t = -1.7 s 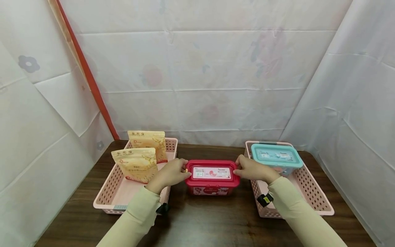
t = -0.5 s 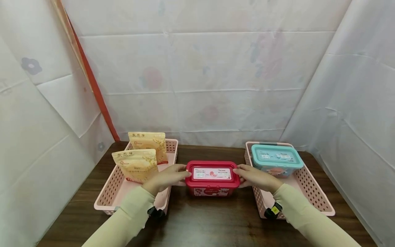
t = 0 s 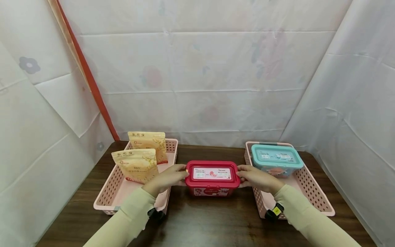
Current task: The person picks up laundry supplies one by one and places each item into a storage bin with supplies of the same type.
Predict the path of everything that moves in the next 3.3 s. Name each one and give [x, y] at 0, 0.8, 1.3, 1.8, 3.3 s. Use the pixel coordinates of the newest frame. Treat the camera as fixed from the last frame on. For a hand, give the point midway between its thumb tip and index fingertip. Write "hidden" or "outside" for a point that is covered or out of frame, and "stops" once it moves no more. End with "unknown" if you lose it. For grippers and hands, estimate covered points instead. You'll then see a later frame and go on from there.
red laundry pod box: [212, 178] [212, 178] [213, 175] [216, 169] [232, 162]
left hand: [185, 172] [184, 172] [183, 166] [184, 159] [197, 152]
right hand: [230, 172] [231, 172] [232, 169] [238, 163] [255, 155]

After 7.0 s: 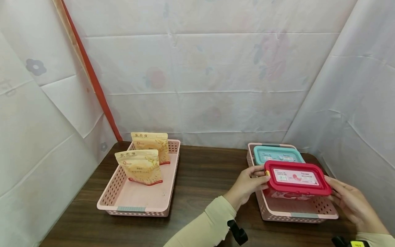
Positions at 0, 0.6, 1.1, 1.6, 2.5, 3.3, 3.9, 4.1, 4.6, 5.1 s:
left hand: [264, 173] [264, 177] [263, 178] [263, 180] [261, 180] [260, 179] [260, 177] [260, 176] [252, 171] [234, 162]
right hand: [321, 180] [319, 181] [315, 181] [318, 181] [317, 183] [317, 182] [317, 183] [318, 182] [316, 177] [307, 171]

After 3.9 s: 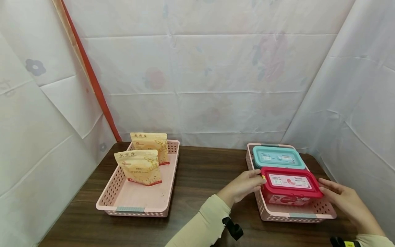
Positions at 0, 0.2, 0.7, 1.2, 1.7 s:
left hand: [260, 177] [259, 176] [251, 170] [234, 162] [222, 157]
right hand: [316, 183] [317, 181] [315, 177] [306, 171] [285, 163]

